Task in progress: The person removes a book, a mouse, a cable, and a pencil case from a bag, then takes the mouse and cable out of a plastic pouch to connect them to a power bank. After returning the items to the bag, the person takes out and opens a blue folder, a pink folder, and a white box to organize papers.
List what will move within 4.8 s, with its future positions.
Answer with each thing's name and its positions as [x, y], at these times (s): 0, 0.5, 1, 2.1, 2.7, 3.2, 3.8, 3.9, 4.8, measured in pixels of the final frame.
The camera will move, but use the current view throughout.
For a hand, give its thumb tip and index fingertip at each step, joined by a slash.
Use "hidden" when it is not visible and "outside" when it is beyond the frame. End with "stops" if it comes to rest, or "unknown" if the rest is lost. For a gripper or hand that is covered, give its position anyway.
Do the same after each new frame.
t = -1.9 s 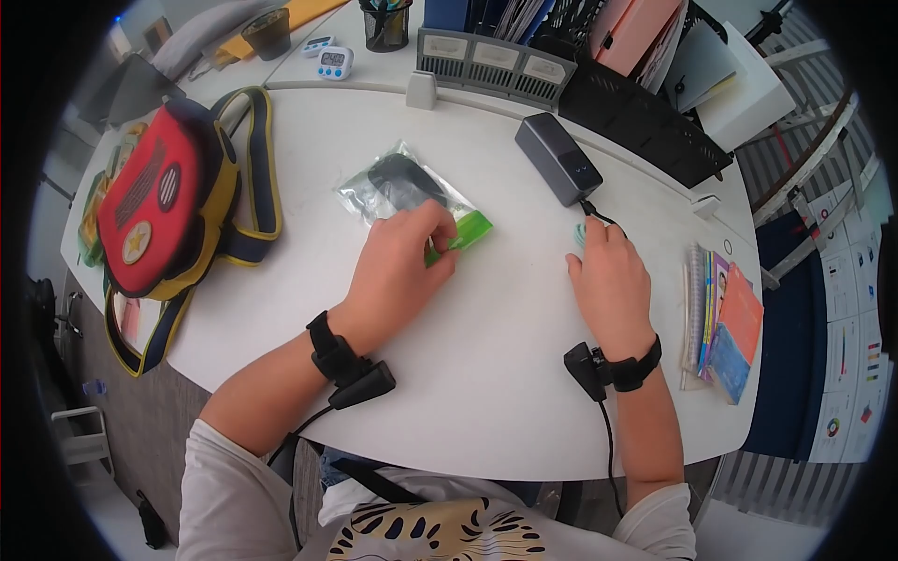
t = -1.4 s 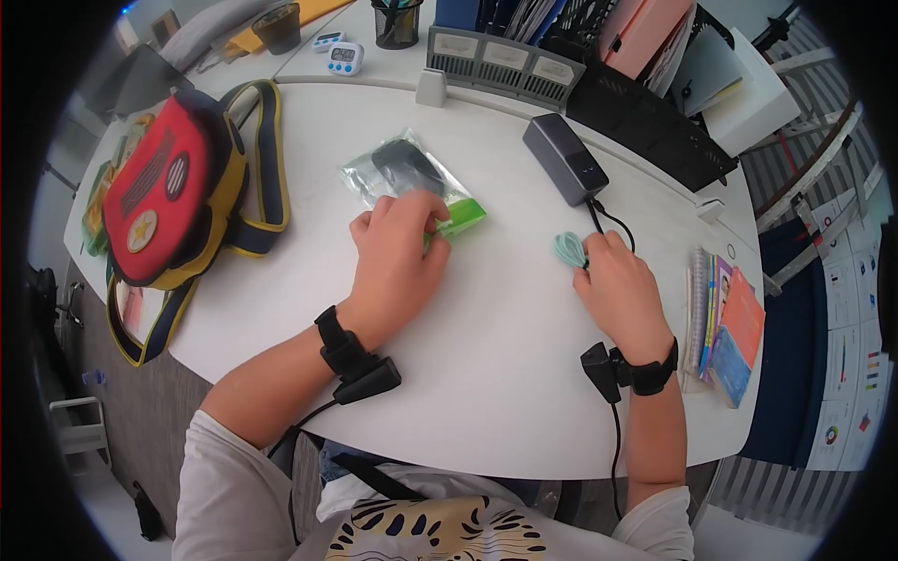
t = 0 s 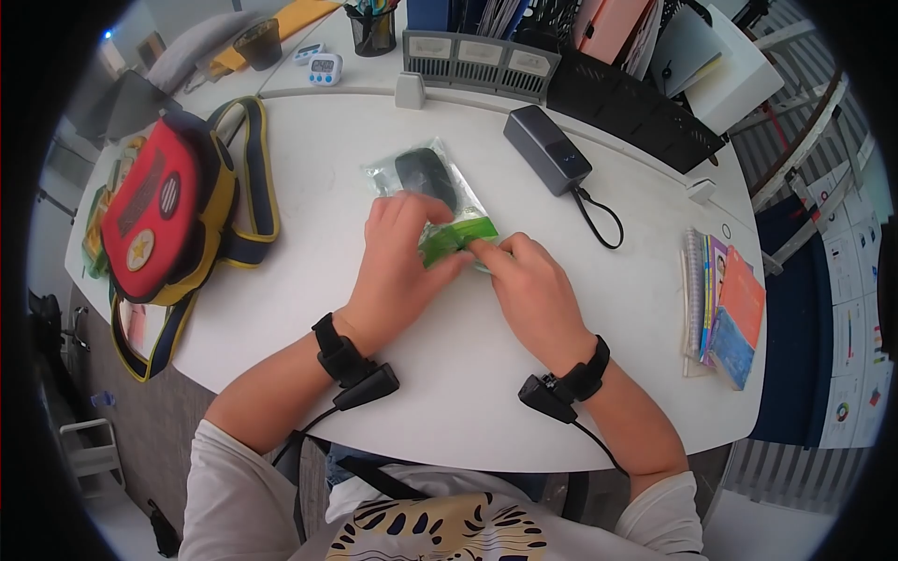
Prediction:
clear plastic pouch with green top: [429, 192] [429, 194] [435, 189] [451, 213] [438, 205] [458, 208] [483, 317] [480, 311] [471, 303]
coiled mint green cable: [477, 262] [455, 241] [462, 231] [425, 215] [408, 215] [449, 227] [507, 340] [505, 332] [495, 326]
left hand: [450, 254]/[443, 217] [394, 198]/[366, 180] [421, 211]/[416, 208] [439, 252]/[436, 252] [436, 246]/[442, 245] [502, 341]/[506, 327] [476, 277]/[469, 261] [478, 270]/[467, 257] [469, 258]/[467, 250]
right hand: [502, 274]/[482, 246] [488, 275]/[479, 239] [496, 263]/[489, 231] [490, 268]/[482, 248] [456, 279]/[493, 262] [519, 225]/[518, 241] [515, 247]/[526, 264] [512, 242]/[522, 259] [493, 256]/[488, 259]

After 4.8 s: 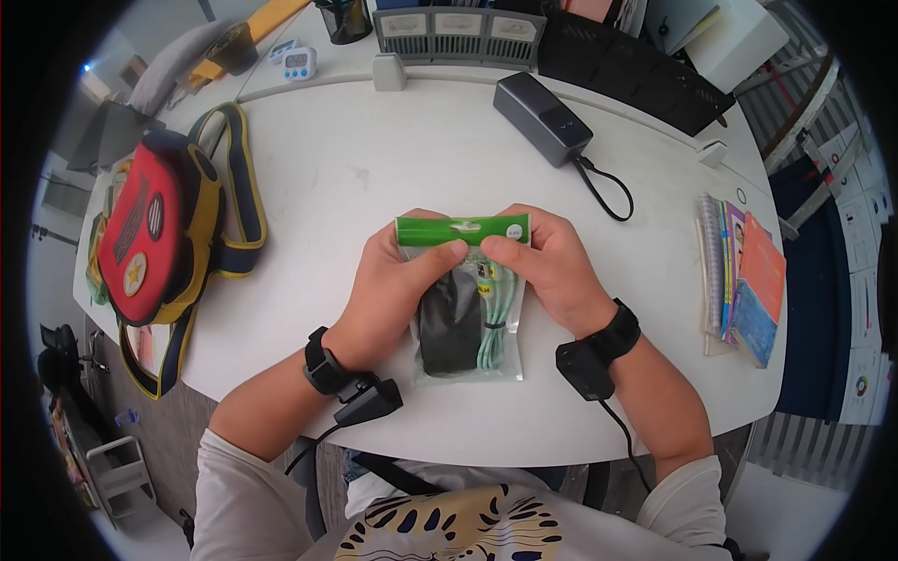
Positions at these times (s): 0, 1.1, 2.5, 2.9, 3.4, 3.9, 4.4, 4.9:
coiled mint green cable: [494, 318] [494, 335] [504, 327] [490, 331] [485, 308] stops
left hand: [459, 245]/[457, 236] [439, 257]/[431, 249] [458, 252]/[464, 239] [461, 246]/[459, 242] [436, 221]/[437, 225] [423, 207]/[423, 211] stops
right hand: [485, 241]/[481, 245] [491, 259]/[490, 253] [510, 246]/[499, 254] [483, 250]/[498, 252] [500, 224]/[503, 236] [505, 215]/[514, 228] stops

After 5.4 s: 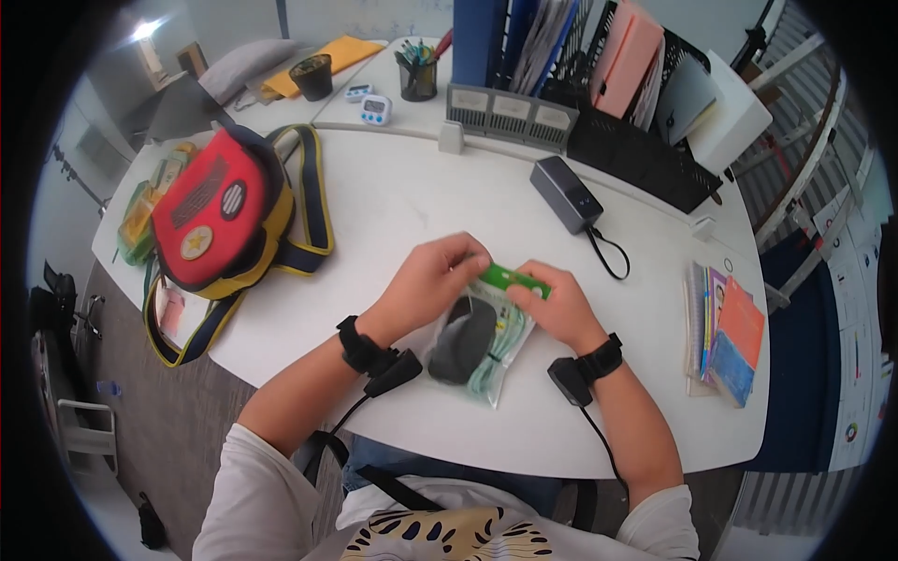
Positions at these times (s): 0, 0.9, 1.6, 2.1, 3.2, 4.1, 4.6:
clear plastic pouch with green top: [485, 331] [256, 237] hidden hidden hidden hidden hidden
coiled mint green cable: [498, 352] [249, 257] hidden hidden hidden hidden hidden
red and yellow bag: [222, 213] [209, 210] [219, 206] [222, 206] [224, 204] [202, 208] [217, 202]
left hand: [481, 267]/[482, 263] [137, 189]/[146, 180] [154, 208]/[162, 196] [158, 214]/[164, 201] [255, 277]/[248, 225] [130, 207]/[143, 199] [171, 266]/[167, 237]
right hand: [512, 287]/[518, 292] [297, 232]/[285, 221] [202, 272]/[206, 261] [201, 249]/[207, 222] [564, 218]/[593, 200] [173, 225]/[200, 245] [187, 283]/[193, 259]

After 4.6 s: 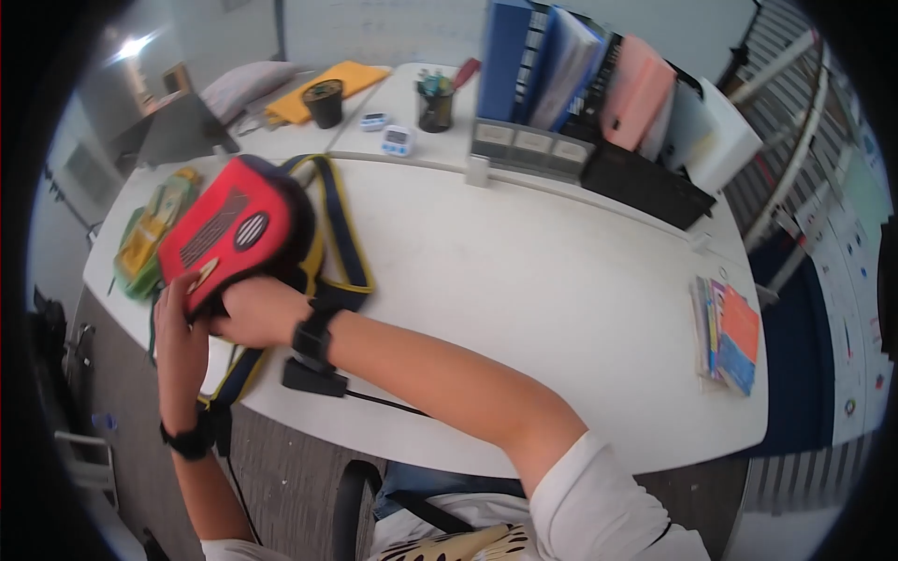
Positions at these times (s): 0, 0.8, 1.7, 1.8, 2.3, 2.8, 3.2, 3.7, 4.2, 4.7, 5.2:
purple children's book: [717, 311] [717, 311] [732, 316] [730, 316] [727, 319] [731, 326] [626, 310] [603, 270] [569, 272] [588, 281] [521, 316]
blue children's book: hidden hidden hidden hidden hidden hidden [599, 253] [538, 254] [507, 230] [589, 259] hidden
orange and blue book: [738, 339] [745, 323] [748, 324] [744, 334] [732, 345] stops
left hand: [196, 307]/[191, 274] [611, 379]/[610, 367] [711, 377]/[711, 366] [718, 369]/[716, 351] [730, 350]/[718, 346] [714, 329]/[708, 327] [593, 300]/[582, 302] [524, 259]/[519, 247] [543, 274]/[522, 252] [555, 302]/[544, 272] [353, 306]/[313, 255]
right hand: [218, 326]/[220, 298] [713, 350]/[737, 330] [736, 345]/[749, 325] [745, 343]/[758, 331] [747, 358]/[749, 354] [755, 344]/[746, 348] [676, 320]/[682, 307] [642, 269]/[635, 258] [608, 272]/[609, 254] [591, 300]/[598, 275] [572, 328]/[560, 323]

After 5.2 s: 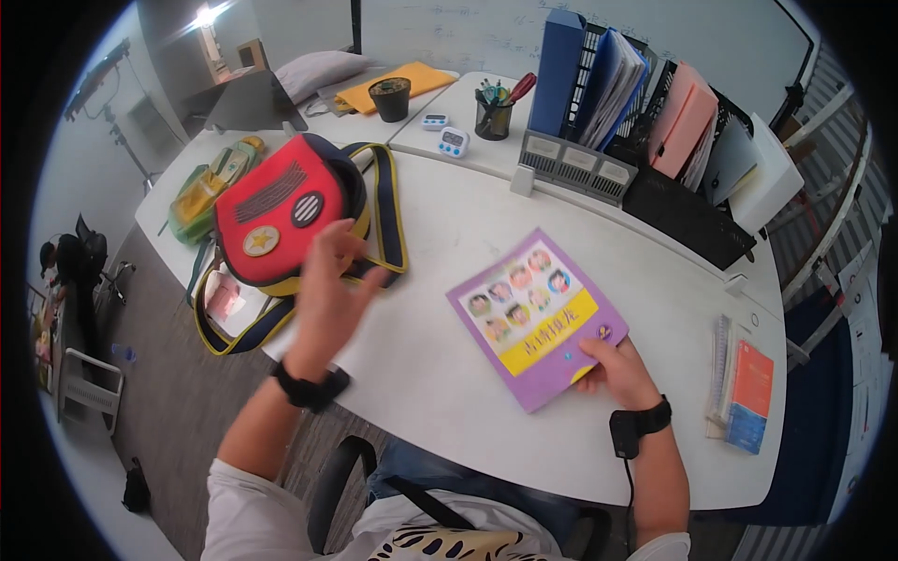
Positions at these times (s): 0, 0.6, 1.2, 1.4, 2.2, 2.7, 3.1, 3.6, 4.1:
red and yellow bag: [288, 213] [278, 207] [284, 178] [284, 177] [287, 204] [293, 212] stops
purple children's book: [537, 320] [377, 230] [295, 216] [290, 228] [294, 218] hidden hidden hidden hidden
orange and blue book: [749, 396] [749, 396] [749, 396] [749, 396] [749, 396] [749, 396] [753, 384] [767, 364] [588, 316]
left hand: [379, 276]/[352, 224] [220, 175]/[222, 167] [223, 170]/[227, 164] [221, 173]/[225, 167] [216, 200]/[219, 191] [371, 303]/[387, 282] [598, 412]/[599, 410] [617, 373]/[620, 381] [563, 279]/[561, 267]
right hand: [583, 338]/[574, 334] [415, 244]/[412, 238] [314, 197]/[317, 194] [315, 212]/[314, 218] [314, 206]/[332, 197] [475, 282]/[475, 260] [729, 413]/[751, 400] [761, 391]/[770, 381] [628, 321]/[632, 314]

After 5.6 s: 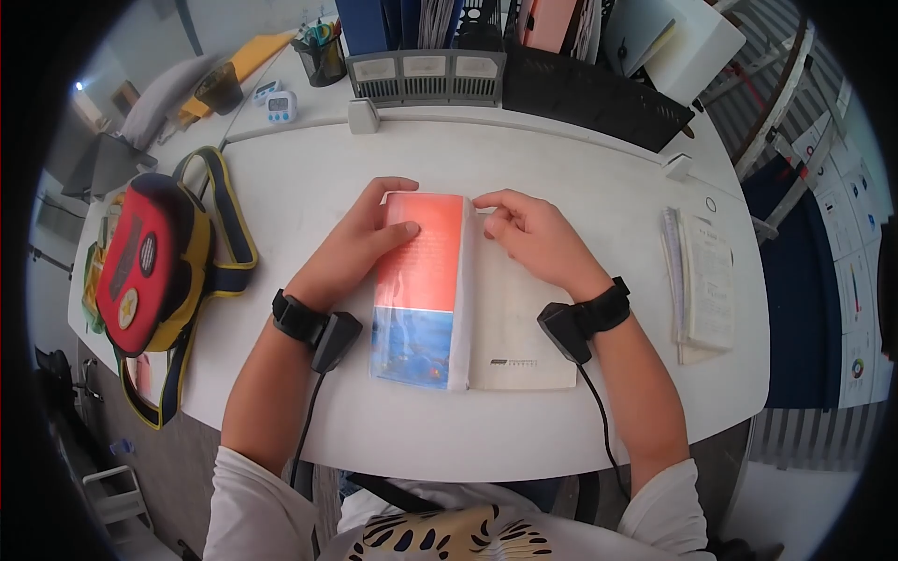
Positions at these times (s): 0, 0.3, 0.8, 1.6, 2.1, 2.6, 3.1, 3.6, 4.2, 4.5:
orange and blue book: [463, 295] [460, 305] [459, 310] [457, 315] [450, 311] [464, 318] [466, 314] [469, 314] [472, 313] [482, 314]
left hand: [415, 228]/[417, 195] [407, 211]/[411, 196] [387, 204]/[387, 210] [383, 207]/[383, 219] [386, 202]/[386, 211] [384, 206]/[386, 203] [384, 204]/[388, 198] [388, 207]/[392, 201] [374, 201]/[377, 184] [360, 219]/[374, 188]
right hand: [488, 223]/[480, 211] [496, 236]/[490, 228] [497, 234]/[490, 234] [491, 236]/[490, 240] [492, 232]/[490, 236] [498, 238]/[497, 241] [493, 234]/[492, 239] [489, 234]/[484, 237] [490, 231]/[493, 247] [497, 215]/[504, 243]

